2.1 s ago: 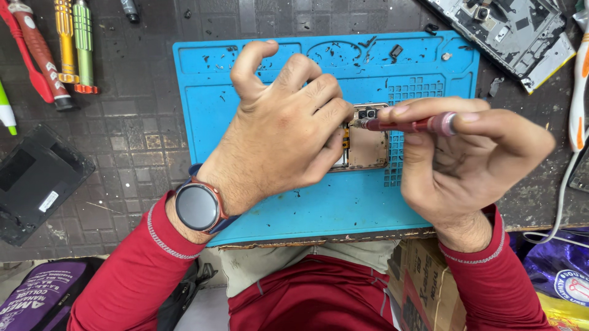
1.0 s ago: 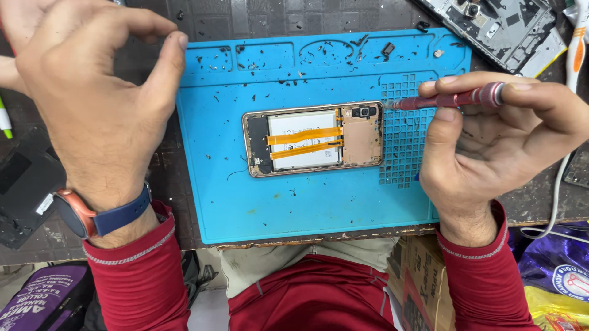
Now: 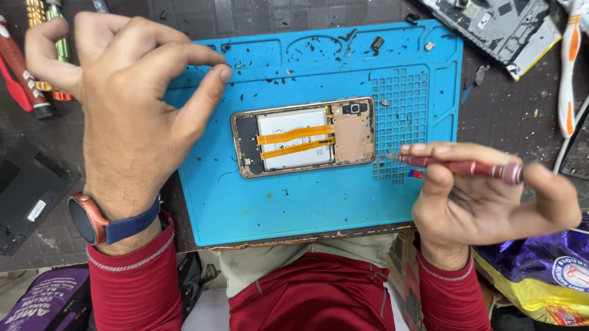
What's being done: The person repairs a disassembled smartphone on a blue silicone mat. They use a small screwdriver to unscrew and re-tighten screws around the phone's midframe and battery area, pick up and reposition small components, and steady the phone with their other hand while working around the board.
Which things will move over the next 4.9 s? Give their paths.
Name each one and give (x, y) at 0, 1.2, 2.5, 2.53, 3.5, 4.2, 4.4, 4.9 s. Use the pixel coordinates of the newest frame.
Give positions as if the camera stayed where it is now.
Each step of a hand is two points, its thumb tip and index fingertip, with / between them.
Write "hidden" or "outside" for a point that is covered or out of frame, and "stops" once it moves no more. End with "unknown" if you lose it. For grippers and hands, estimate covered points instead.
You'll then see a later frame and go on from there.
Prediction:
red precision screwdriver: (456, 166) (429, 177) (422, 180) (424, 180) (423, 170) (404, 167) (391, 170) (414, 176)
left hand: (196, 91)/(198, 88) (311, 178)/(308, 109) (310, 177)/(311, 108) (309, 178)/(310, 108) (307, 181)/(308, 105) (304, 170)/(306, 94) (304, 171)/(305, 99) (303, 175)/(304, 100)
right hand: (431, 157)/(512, 164) (406, 171)/(411, 154) (401, 179)/(470, 185) (403, 177)/(471, 182) (425, 173)/(470, 175) (393, 173)/(414, 169) (385, 177)/(409, 175) (404, 188)/(455, 184)

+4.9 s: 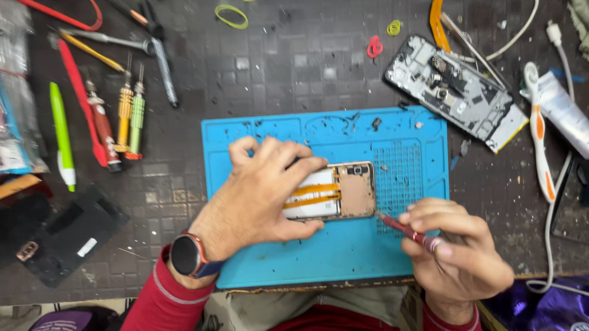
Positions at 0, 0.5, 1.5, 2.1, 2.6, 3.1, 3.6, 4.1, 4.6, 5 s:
red precision screwdriver: (412, 234) (416, 224) (417, 226) (429, 227) (421, 214) (485, 182) (432, 160) (425, 158) (423, 150) (429, 155)
left hand: (316, 227)/(319, 165) (318, 226)/(319, 164) (320, 225)/(321, 163) (320, 226)/(321, 164) (345, 219)/(339, 208) (250, 152)/(249, 150) (218, 152)/(220, 148) (235, 153)/(232, 148) (314, 201)/(304, 162) (320, 231)/(317, 169)
right hand: (405, 243)/(448, 242) (418, 228)/(465, 229) (416, 229)/(459, 232) (443, 226)/(490, 229) (437, 213)/(480, 207) (506, 181)/(519, 171) (438, 160)/(486, 147) (429, 162)/(477, 153) (397, 158)/(455, 144) (403, 164)/(465, 144)

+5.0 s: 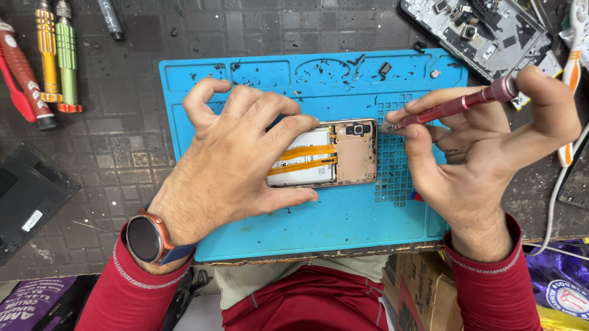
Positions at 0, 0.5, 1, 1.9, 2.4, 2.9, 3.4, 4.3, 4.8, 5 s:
red precision screwdriver: (449, 108) (439, 114) (447, 101) (418, 135) (424, 126) (418, 131) (425, 123) stops
right hand: (412, 120)/(503, 93) (401, 123)/(486, 101) (410, 106)/(497, 90) (391, 133)/(468, 127) (413, 127)/(468, 128) (415, 136)/(473, 130) (420, 132)/(480, 125) (413, 129)/(483, 118) (423, 123)/(486, 119) (421, 123)/(488, 114)

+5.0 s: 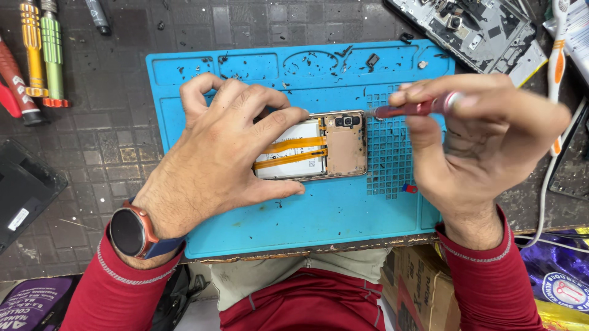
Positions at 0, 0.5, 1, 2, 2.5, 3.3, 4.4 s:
red precision screwdriver: (414, 109) (413, 109) (412, 115) (401, 116) (366, 120) (368, 110) (397, 137)
left hand: (298, 191)/(301, 116) (299, 192)/(301, 116) (298, 193)/(300, 116) (298, 191)/(301, 117) (299, 190)/(302, 116) (299, 191)/(303, 118) (311, 202)/(308, 122)
right hand: (409, 112)/(473, 100) (398, 119)/(465, 106) (411, 113)/(473, 108) (388, 105)/(395, 101) (365, 117)/(381, 116) (367, 112)/(390, 108) (384, 145)/(390, 135)

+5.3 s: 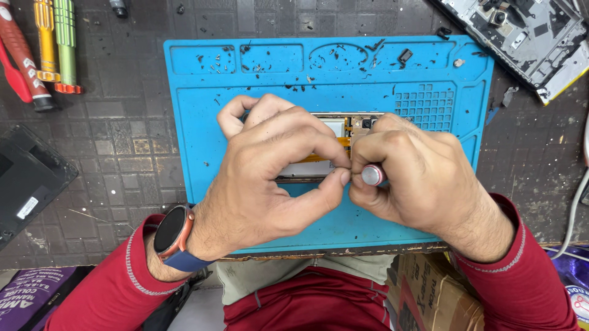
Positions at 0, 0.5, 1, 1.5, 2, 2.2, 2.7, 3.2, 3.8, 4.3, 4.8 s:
red precision screwdriver: (373, 175) (404, 148) (523, 43) (425, 125) (410, 144) (408, 143) (473, 106) (420, 133) (444, 122) (443, 149) (553, 67)
opened gold smartphone with orange flex cables: (319, 147) (319, 147) (319, 147) (319, 147) (319, 147) (319, 148) (323, 151) (322, 153) (338, 155) (313, 77) (305, 139)
left hand: (341, 179)/(337, 169) (301, 149)/(295, 143) (172, 92)/(177, 87) (193, 95)/(197, 88) (331, 195)/(335, 109) (331, 194)/(330, 109) (325, 191)/(327, 112) (324, 193)/(325, 116) (339, 192)/(315, 99) (282, 113)/(291, 76) (281, 122)/(304, 80)
right hand: (353, 160)/(368, 152) (387, 140)/(400, 131) (504, 62)/(505, 59) (413, 128)/(413, 115) (401, 150)/(401, 135) (402, 147)/(398, 133) (442, 101)/(449, 92) (398, 146)/(410, 145) (404, 128)/(395, 136) (450, 144)/(413, 115) (549, 98)/(549, 56)

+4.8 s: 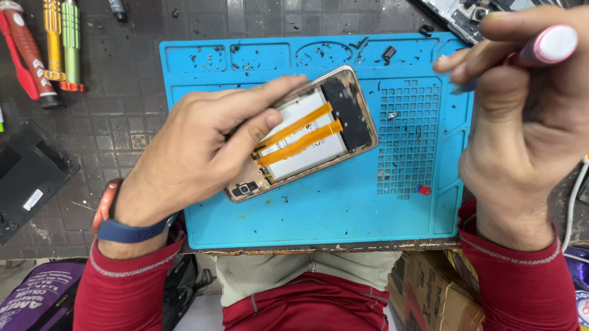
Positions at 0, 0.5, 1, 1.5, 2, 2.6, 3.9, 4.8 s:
red precision screwdriver: (525, 57) (450, 98) (414, 103) (408, 117) (407, 106) (395, 107) (408, 105) (410, 105)
opened gold smartphone with orange flex cables: (294, 136) (294, 149) stops
left hand: (271, 119)/(293, 79) (304, 190)/(314, 108) (303, 191)/(320, 112) stops
right hand: (519, 87)/(523, 48) (440, 107)/(509, 68) (405, 108)/(474, 81) (400, 124)/(457, 94) (403, 113)/(454, 90) (391, 114)/(439, 92) (401, 116)/(464, 92) (410, 105)/(458, 86)

